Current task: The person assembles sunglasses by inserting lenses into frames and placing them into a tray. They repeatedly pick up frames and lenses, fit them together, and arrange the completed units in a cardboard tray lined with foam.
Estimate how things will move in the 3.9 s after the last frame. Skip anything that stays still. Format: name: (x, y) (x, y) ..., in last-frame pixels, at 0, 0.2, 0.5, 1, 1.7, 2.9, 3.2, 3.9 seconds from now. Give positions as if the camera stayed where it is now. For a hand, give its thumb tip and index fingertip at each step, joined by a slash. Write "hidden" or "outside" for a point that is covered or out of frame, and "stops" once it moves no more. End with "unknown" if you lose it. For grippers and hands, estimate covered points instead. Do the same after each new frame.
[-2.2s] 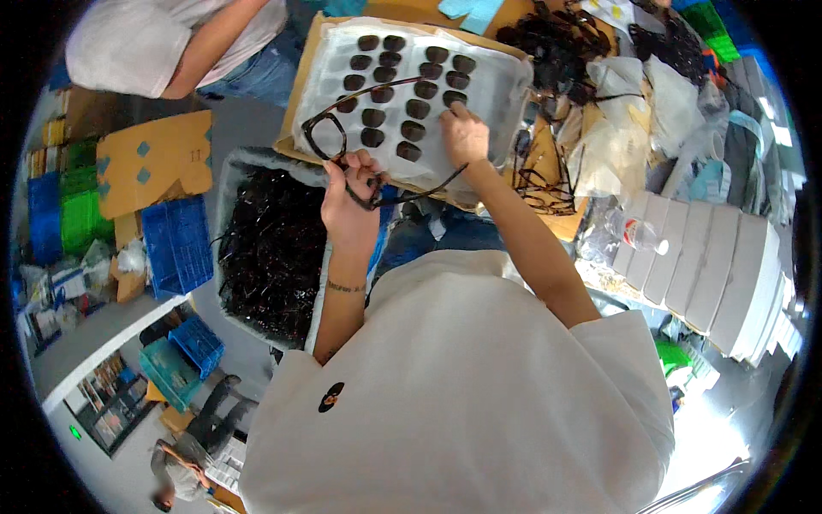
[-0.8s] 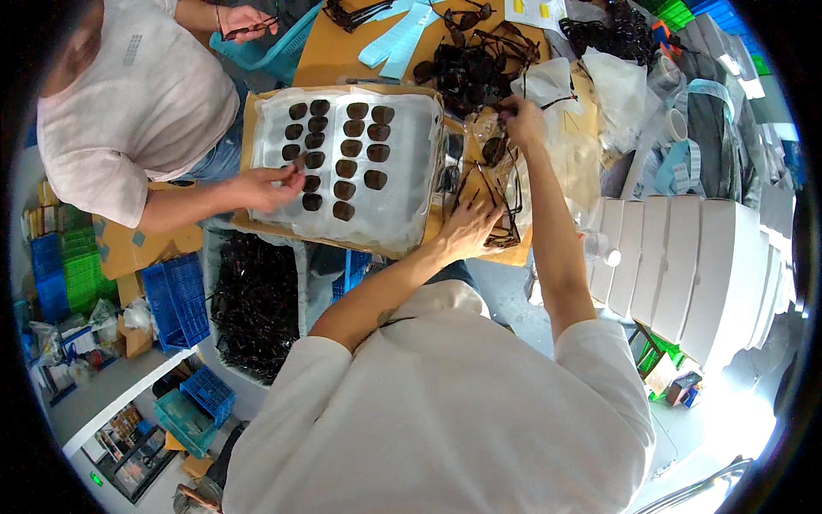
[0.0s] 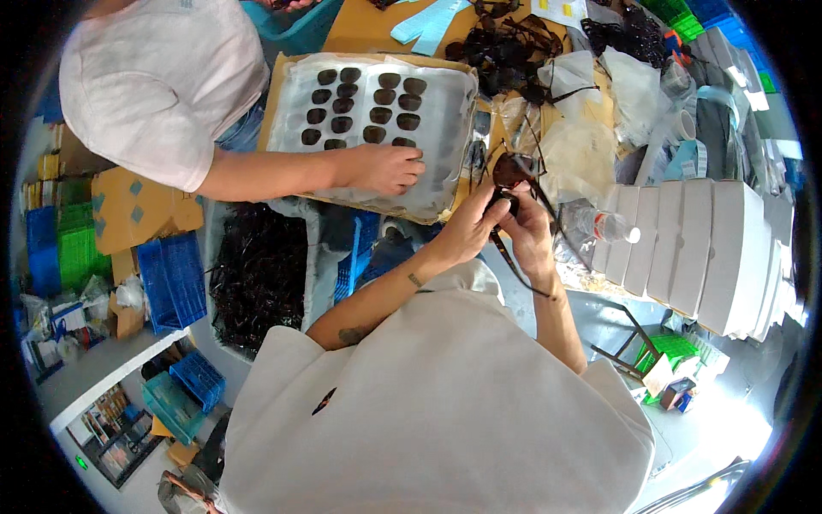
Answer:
tortoiseshell sunglasses: (509, 185) (486, 179) (481, 194) (454, 202) (277, 233) (371, 174) (316, 236) (282, 284)
dark sunglass lens: hidden hidden hidden hidden hidden (464, 174) (421, 181) (326, 172)
left hand: (509, 197)/(516, 178) (482, 190)/(494, 178) (475, 200)/(480, 187) (442, 202)/(468, 192) (263, 236)/(293, 231) (372, 180)/(377, 170) (314, 238)/(320, 226) (275, 283)/(283, 267)
right hand: (497, 207)/(495, 188) (477, 201)/(476, 186) (467, 209)/(464, 195) (487, 221)/(495, 221) (417, 178)/(419, 165) (463, 193)/(460, 166) (421, 185)/(422, 175) (335, 167)/(336, 162)

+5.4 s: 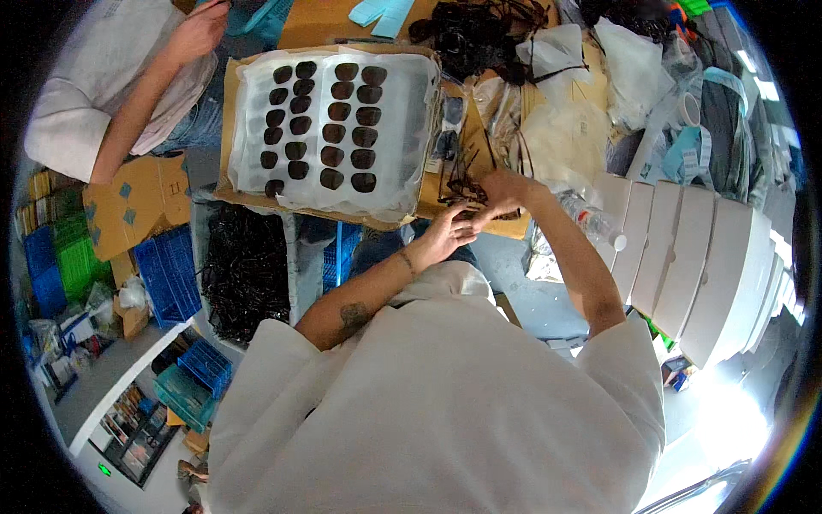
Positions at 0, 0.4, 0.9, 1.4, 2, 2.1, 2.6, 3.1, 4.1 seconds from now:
bunch of empty glasses frames: (482, 186) (495, 191) (356, 263) (187, 257) hidden hidden hidden hidden hidden
tortoiseshell sunglasses: hidden hidden hidden hidden hidden hidden hidden outside (617, 38)
left hand: (461, 202)/(474, 212) (477, 222)/(491, 221) (348, 304)/(332, 262) (194, 292)/(200, 286) (280, 311)/(281, 302) (299, 311)/(304, 304) (280, 426)/(345, 358) unknown
right hand: (477, 217)/(485, 185) (487, 224)/(489, 203) (342, 303)/(313, 284) (201, 280)/(194, 257) (255, 298)/(247, 289) (285, 304)/(274, 292) (508, 80)/(512, 78) (519, 9)/(530, 11) (606, 45)/(608, 33)

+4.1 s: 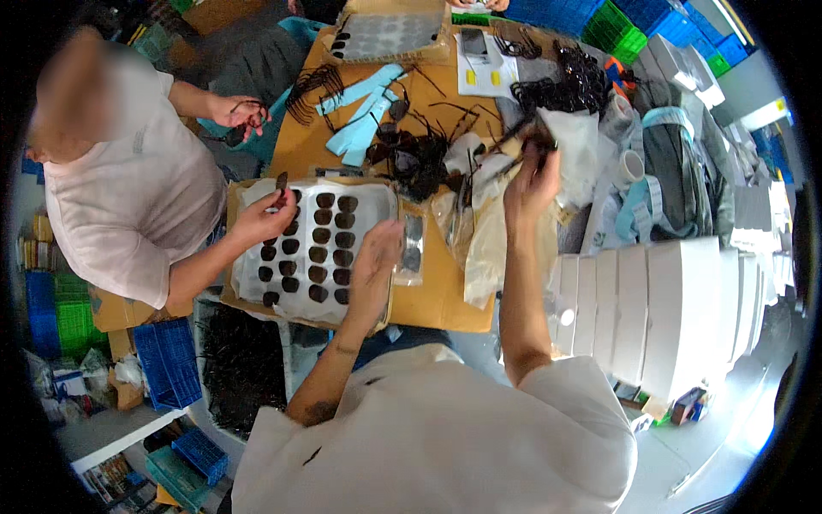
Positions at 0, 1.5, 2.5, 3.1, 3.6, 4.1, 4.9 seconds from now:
tortoiseshell sunglasses: (537, 139) (299, 335) (355, 300) (252, 336) (246, 377) (405, 311) (451, 285)
dark sunglass lens: hidden hidden hidden (319, 276) (267, 199) hidden hidden
left hand: (396, 250)/(397, 226) (297, 333)/(304, 316) (356, 304)/(356, 279) (252, 333)/(258, 323) (248, 374)/(250, 360) (401, 308)/(417, 315) (462, 299)/(476, 301)
right hand: (528, 149)/(529, 137) (383, 208)/(382, 198) (366, 304)/(354, 291) (321, 284)/(321, 272) (266, 215)/(266, 206) (504, 238)/(507, 229) (521, 97)/(527, 97)

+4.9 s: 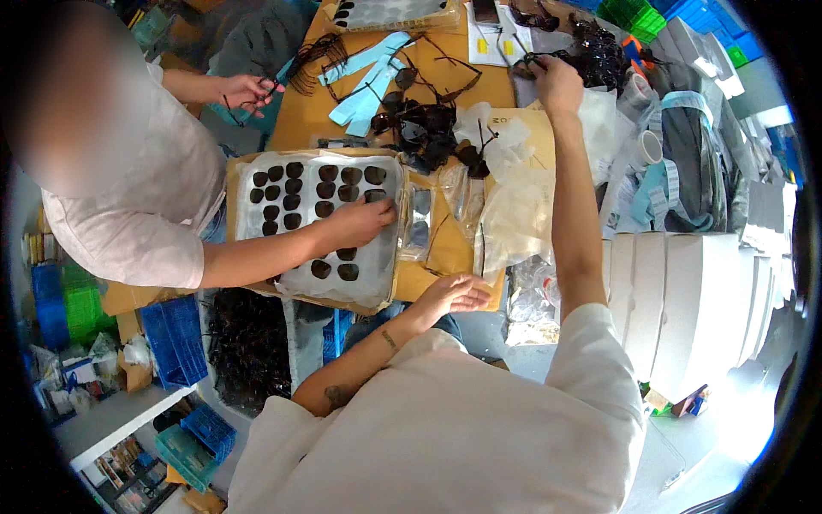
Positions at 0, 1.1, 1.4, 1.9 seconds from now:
dark-framed sunglasses: (529, 64) (422, 311) (386, 294) (289, 284)
left hand: (469, 277)/(483, 278) (419, 308)/(412, 309) (383, 301)/(388, 287) (283, 285)/(297, 277)
right hand: (531, 67)/(538, 66) (434, 311)/(427, 300) (387, 307)/(378, 291) (340, 294)/(334, 271)

